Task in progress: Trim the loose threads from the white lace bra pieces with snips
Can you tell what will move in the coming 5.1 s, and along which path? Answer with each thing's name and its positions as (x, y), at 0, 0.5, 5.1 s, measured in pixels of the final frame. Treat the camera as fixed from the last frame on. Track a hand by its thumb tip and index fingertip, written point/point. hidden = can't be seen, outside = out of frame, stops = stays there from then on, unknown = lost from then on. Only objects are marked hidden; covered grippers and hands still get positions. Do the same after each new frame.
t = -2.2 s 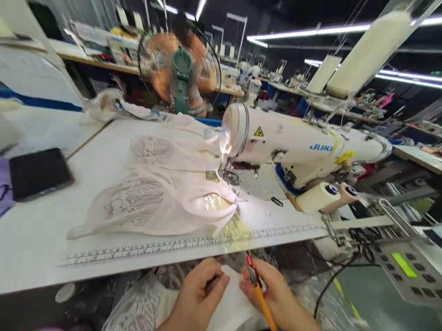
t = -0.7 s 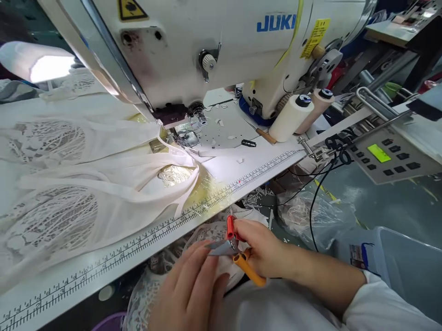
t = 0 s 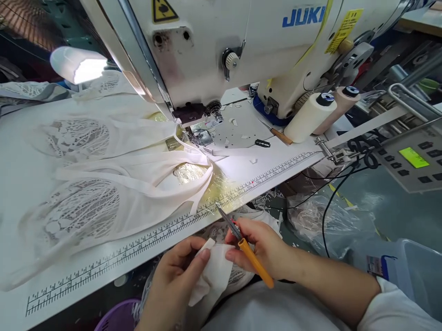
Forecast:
orange and red handled scissors: (242, 243) (269, 258) hidden
white lace bra piece: (214, 274) (224, 287) hidden
left hand: (215, 249)/(213, 255) (228, 260)/(222, 267) unknown
right hand: (226, 259)/(238, 250) (265, 291)/(281, 261) unknown

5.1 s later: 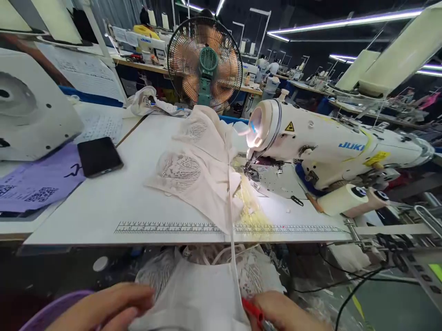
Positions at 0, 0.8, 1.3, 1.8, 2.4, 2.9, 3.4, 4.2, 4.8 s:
orange and red handled scissors: hidden hidden (268, 287) (262, 275) (257, 276) (275, 292) (282, 297) (322, 289) (321, 284)
white lace bra piece: hidden outside outside outside outside (236, 329) (253, 309) (274, 295) (274, 289)

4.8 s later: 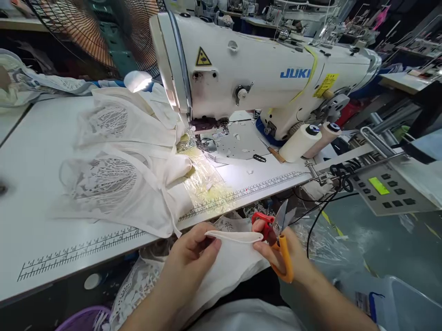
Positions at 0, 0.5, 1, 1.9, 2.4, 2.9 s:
orange and red handled scissors: (276, 239) (276, 240) (269, 253) (264, 254) (264, 262) (262, 261)
white lace bra piece: (228, 267) (224, 272) (246, 264) (228, 271) (223, 272) (222, 271)
left hand: (223, 240)/(222, 244) (220, 245)/(216, 255) unknown
right hand: (253, 245)/(255, 235) (254, 241)/(253, 248) (250, 250)/(255, 251) (250, 276)/(256, 261) (254, 289)/(270, 266) (247, 277)/(269, 265)

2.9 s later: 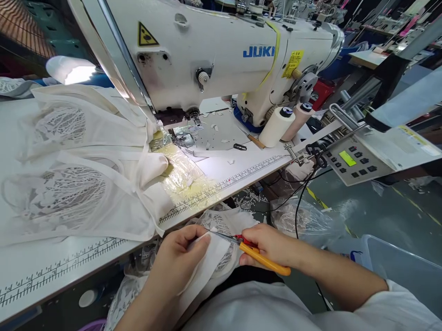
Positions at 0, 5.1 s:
orange and red handled scissors: (249, 248) (205, 290)
white lace bra piece: (83, 195) outside
left hand: (215, 235)/(212, 245) (127, 312)/(140, 317)
right hand: (235, 266)/(256, 251) outside/(209, 301)

